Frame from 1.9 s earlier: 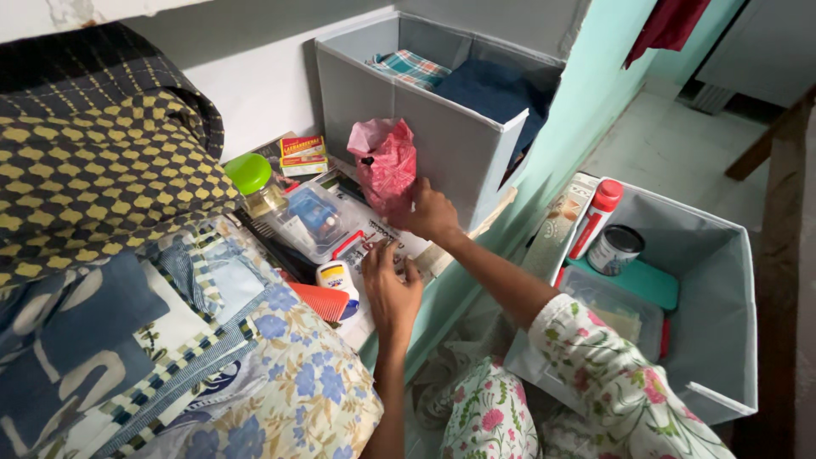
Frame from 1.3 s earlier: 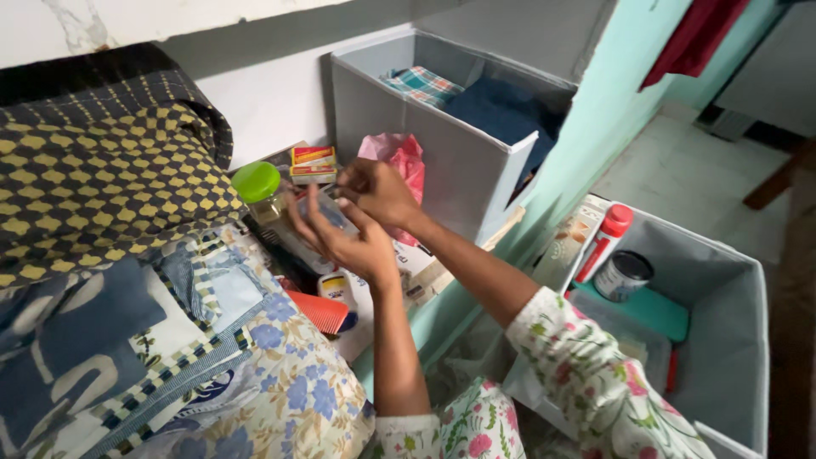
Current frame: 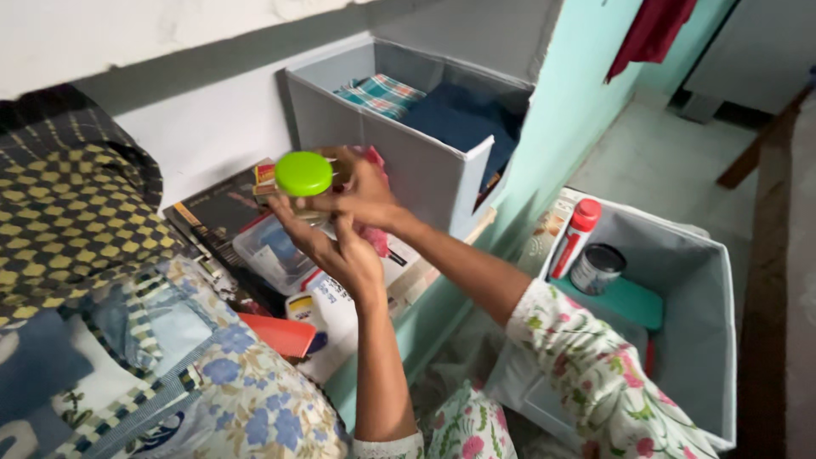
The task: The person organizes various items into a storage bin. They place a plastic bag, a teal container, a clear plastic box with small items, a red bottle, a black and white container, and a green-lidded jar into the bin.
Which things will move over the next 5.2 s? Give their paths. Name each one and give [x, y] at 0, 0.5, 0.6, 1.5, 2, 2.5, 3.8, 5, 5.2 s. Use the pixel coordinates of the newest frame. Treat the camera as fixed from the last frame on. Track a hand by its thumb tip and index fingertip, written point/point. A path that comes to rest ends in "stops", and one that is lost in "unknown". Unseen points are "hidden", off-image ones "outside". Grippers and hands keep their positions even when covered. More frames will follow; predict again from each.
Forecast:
glass jar with green lid: [307, 187] [417, 240] [436, 249] [519, 314] [514, 313] [516, 325] [517, 323] [575, 332] [576, 333]
left hand: [338, 209]/[266, 198] [442, 258]/[382, 221] [459, 266]/[412, 233] [512, 364]/[526, 318] [512, 354]/[515, 297] [500, 372]/[514, 294] [512, 359]/[511, 299] [563, 364]/[571, 298] [570, 371]/[575, 312]
right hand: [312, 206]/[320, 156] [420, 261]/[421, 201] [438, 268]/[440, 212] [518, 329]/[497, 284] [519, 332]/[500, 278] [551, 354]/[491, 302] [522, 347]/[506, 289] [589, 366]/[548, 292] [586, 359]/[574, 306]

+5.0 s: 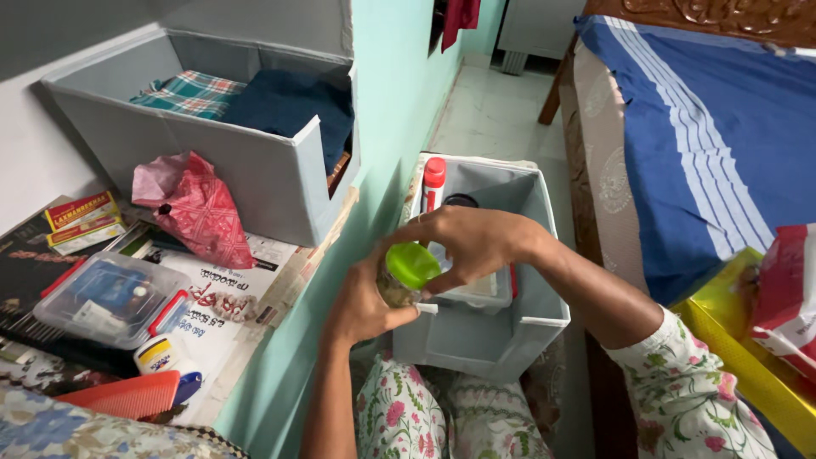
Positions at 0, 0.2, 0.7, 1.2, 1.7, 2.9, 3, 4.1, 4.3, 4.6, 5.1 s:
glass jar with green lid: [407, 273] [413, 273] [413, 257] [430, 246] [442, 229] [470, 183] [469, 186] [509, 195] [513, 191] [521, 187] [521, 186]
black and white container: [459, 204] [459, 204] [459, 204] [459, 204] hidden [465, 214] [464, 216] [500, 222] [506, 219] stops
left hand: [416, 304]/[409, 244] [425, 308]/[416, 255] [429, 284]/[409, 244] [452, 269]/[426, 233] [462, 245]/[426, 206] [488, 244]/[465, 222] [486, 238]/[461, 219] [503, 233]/[487, 210] [509, 232]/[493, 207] [521, 232]/[498, 206] [511, 227]/[498, 202]
right hand: [426, 298]/[377, 245] [430, 292]/[414, 250] [399, 273]/[423, 227] [414, 253]/[450, 224] [437, 240]/[444, 196] [465, 191]/[480, 162] [461, 193]/[476, 162] [502, 209]/[510, 210] [505, 224]/[516, 223] [504, 229]/[521, 233] [502, 232]/[514, 230]

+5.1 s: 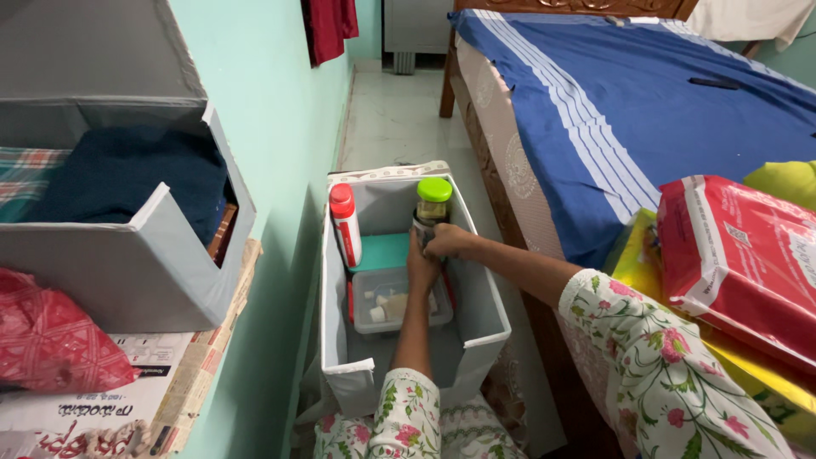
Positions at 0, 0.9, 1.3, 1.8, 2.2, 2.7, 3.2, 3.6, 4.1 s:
clear red-clipped box with blue contents: outside outside outside outside outside outside outside [6, 419] [187, 376]
small slim silvery item: hidden [394, 250] [285, 320] [118, 435] outside outside outside stops
left hand: [433, 246]/[414, 223] [411, 239]/[372, 221] [294, 303]/[237, 263] [136, 416]/[56, 394] outside [99, 449]/[44, 453] [86, 455]/[54, 458] [125, 436]/[77, 444] [91, 454]/[75, 453]
right hand: [425, 253]/[437, 247] [387, 244]/[380, 231] [264, 292]/[256, 272] [97, 424]/[73, 401] [35, 449]/[18, 436] outside outside [16, 393]/[45, 383] [223, 352]/[247, 349]

